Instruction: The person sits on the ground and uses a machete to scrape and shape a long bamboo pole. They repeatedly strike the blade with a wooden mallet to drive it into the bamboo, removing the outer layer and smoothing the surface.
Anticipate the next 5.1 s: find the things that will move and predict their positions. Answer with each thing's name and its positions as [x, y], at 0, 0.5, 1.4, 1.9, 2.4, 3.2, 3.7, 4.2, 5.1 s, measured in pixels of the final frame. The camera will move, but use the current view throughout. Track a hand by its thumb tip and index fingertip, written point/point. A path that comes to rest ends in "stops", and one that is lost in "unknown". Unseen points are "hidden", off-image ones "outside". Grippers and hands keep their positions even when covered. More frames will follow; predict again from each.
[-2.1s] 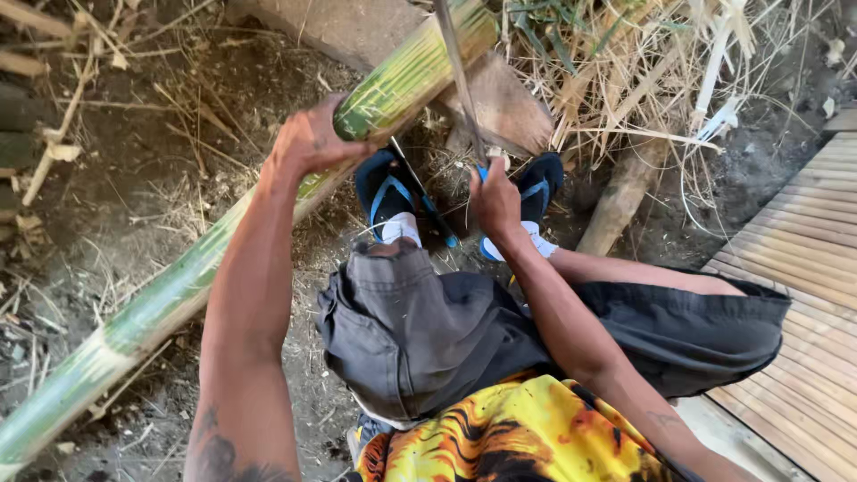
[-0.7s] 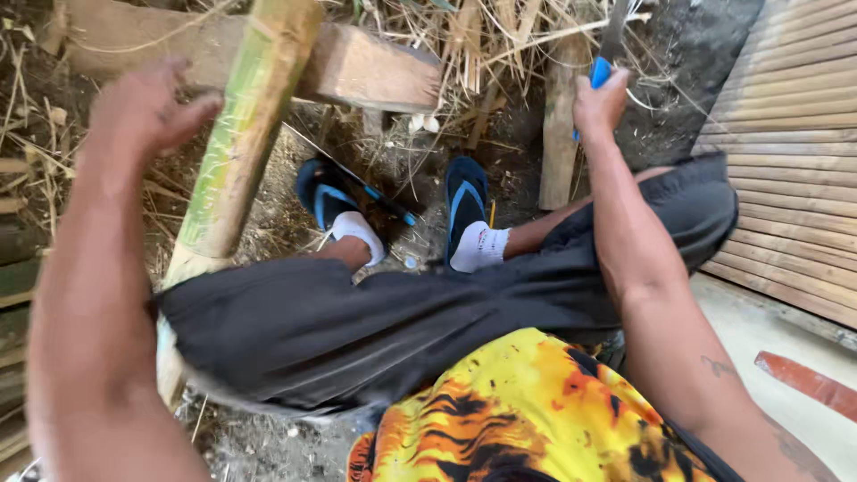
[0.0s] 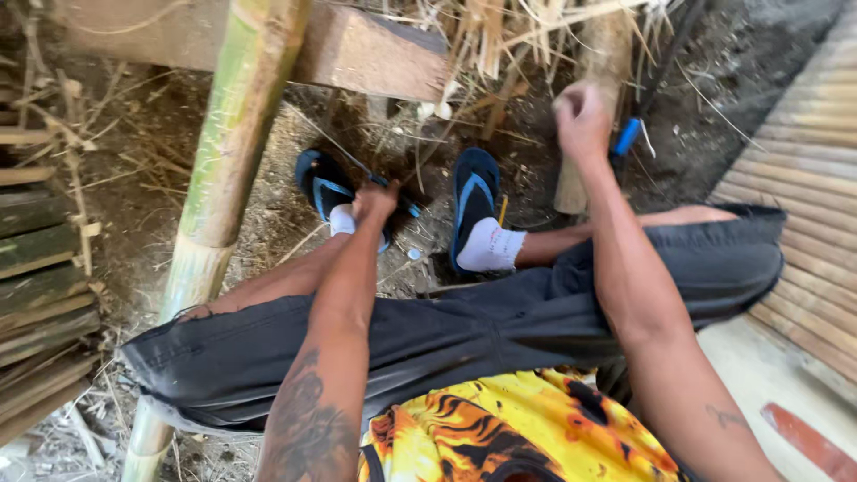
long green bamboo pole: [201, 261] [201, 261] [33, 359] [9, 408] outside outside stops
knife with blue and black handle: [368, 174] [350, 151] [135, 245] outside [1, 203] [93, 91] outside outside outside
short pale bamboo mallet: [599, 87] [599, 87] [599, 87] [599, 87] [599, 87] [599, 87] [513, 8] [370, 160] [364, 75]
left hand: [397, 181]/[372, 190] [387, 169]/[358, 169] [135, 249]/[121, 236] outside outside outside outside outside outside
right hand: [562, 101]/[567, 94] [433, 134]/[437, 127] outside outside outside [432, 151]/[464, 141] outside [317, 177]/[297, 169] [331, 172]/[343, 122]

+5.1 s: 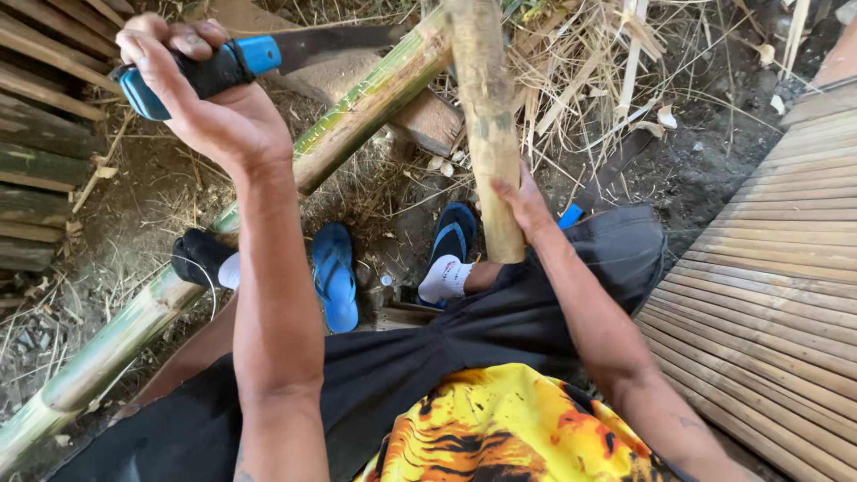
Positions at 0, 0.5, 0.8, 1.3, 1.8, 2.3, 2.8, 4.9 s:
knife with blue and black handle: [274, 52] [334, 23] [345, 24] [360, 26] [384, 32] [385, 40] [402, 49] hidden
short pale bamboo mallet: [489, 127] [499, 157] [517, 143] [529, 120] [515, 121] [514, 121] [669, 59] [426, 91]
left hand: [149, 59]/[165, 56] [250, 8]/[250, 14] [263, 27]/[266, 35] outside/[404, 6] [426, 4]/[433, 12] [422, 19]/[425, 31] [383, 90]/[389, 93] unknown
right hand: [491, 180]/[499, 149] [510, 207]/[493, 201] [516, 168]/[500, 173] [521, 161]/[536, 136] [504, 177]/[535, 139] [501, 180]/[533, 137] [671, 34]/[728, 12] [434, 132]/[437, 97]

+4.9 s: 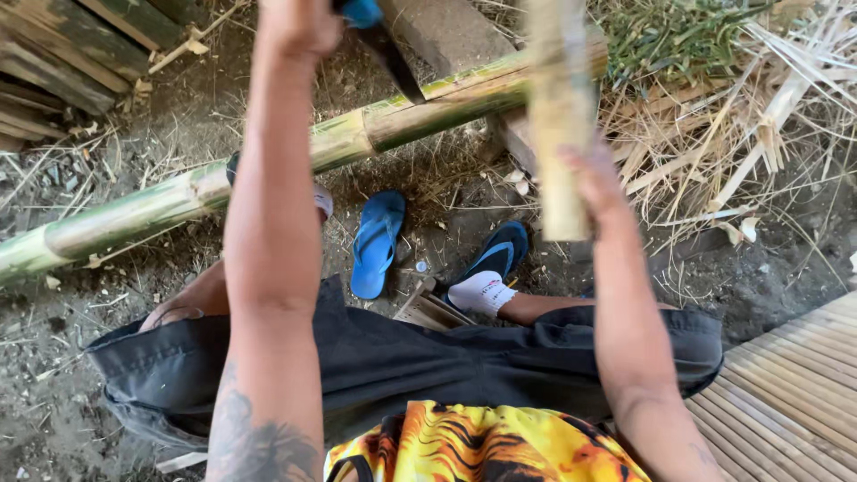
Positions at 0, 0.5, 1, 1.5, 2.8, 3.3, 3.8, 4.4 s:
knife with blue and black handle: hidden hidden hidden [596, 39] [299, 74] hidden hidden outside
short pale bamboo mallet: [560, 107] [377, 143] [365, 136] [541, 133] [721, 83] [491, 104] [357, 160] [559, 91]
right hand: [556, 153]/[570, 119] [396, 167]/[414, 135] [373, 181]/[389, 158] [512, 172]/[556, 148] [632, 88]/[647, 77] [483, 136]/[484, 123] [354, 193]/[369, 187] [531, 154]/[572, 134]

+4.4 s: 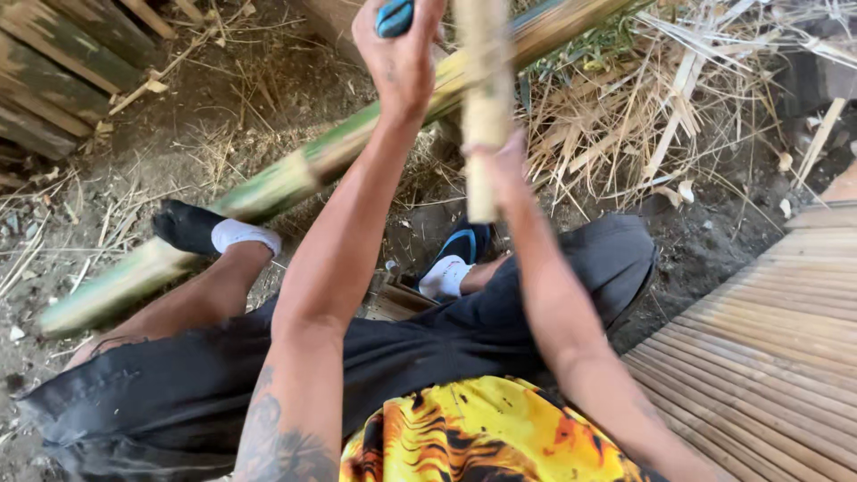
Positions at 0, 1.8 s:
short pale bamboo mallet: [486, 94] [470, 101]
right hand: [471, 156]/[507, 132] [460, 126]/[464, 114]

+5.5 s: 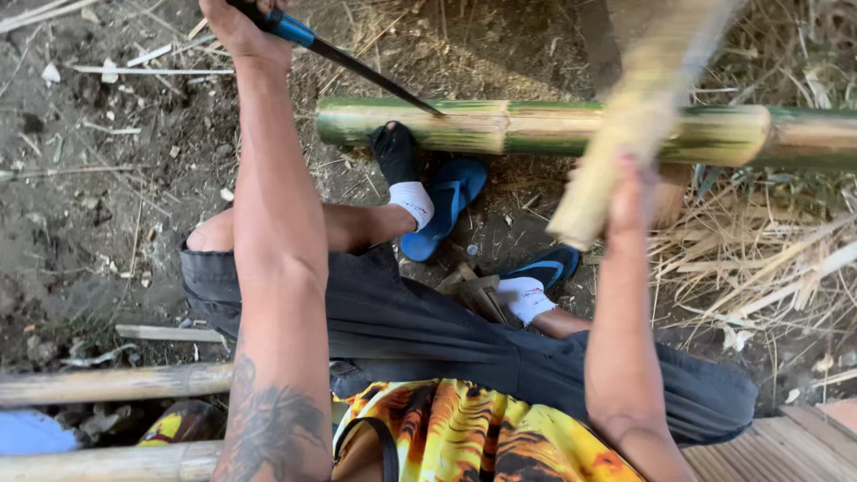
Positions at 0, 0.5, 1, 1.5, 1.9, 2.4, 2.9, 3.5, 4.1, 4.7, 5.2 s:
long green bamboo pole: [569, 130] [569, 130] [569, 130] [569, 130] [569, 130] [569, 130] [569, 130] [671, 159] [531, 106] [471, 146] [482, 116]
knife with blue and black handle: hidden hidden hidden [445, 68] [765, 155] [790, 272] [766, 245] [743, 240] [723, 227] [727, 272] [718, 248]
short pale bamboo mallet: [636, 120] [423, 106] [384, 143] [490, 190] outside [823, 342] stops
right hand: [618, 152]/[608, 148] [428, 127]/[446, 121] [409, 158]/[407, 154] [455, 199]/[458, 179] [691, 253]/[716, 246] [735, 282]/[711, 254] [736, 250]/[730, 252] [709, 246]/[700, 252] [684, 248]/[675, 254] [695, 276]/[678, 274] [692, 247]/[674, 242]

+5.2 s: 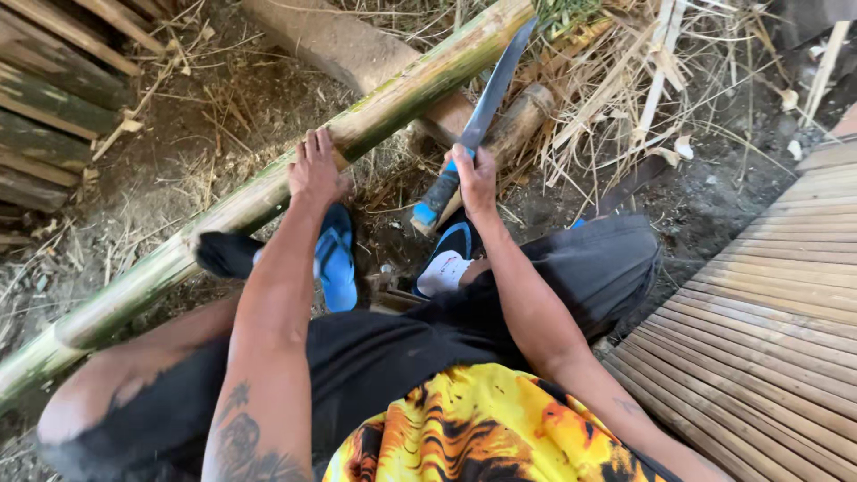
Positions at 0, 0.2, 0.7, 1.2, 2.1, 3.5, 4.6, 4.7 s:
long green bamboo pole: [254, 204] [260, 189] [231, 109] stops
knife with blue and black handle: [475, 131] [474, 136] [430, 52] outside [522, 59] hidden [181, 77] [195, 66]
short pale bamboo mallet: [506, 141] [506, 141] [490, 124] [486, 113] [510, 79] [501, 49] [500, 25] [408, 63]
left hand: [347, 177]/[319, 126] [361, 167]/[336, 115] [458, 132]/[462, 98] outside [565, 165]/[559, 142] outside [65, 46]/[88, 65] [107, 31]/[127, 52]
right hand: [457, 148]/[451, 155] [461, 156]/[457, 167] [473, 144]/[480, 150] [479, 167]/[477, 165] [532, 161]/[535, 140] [504, 116]/[532, 67] [489, 53]/[517, 45] [407, 115]/[436, 93]

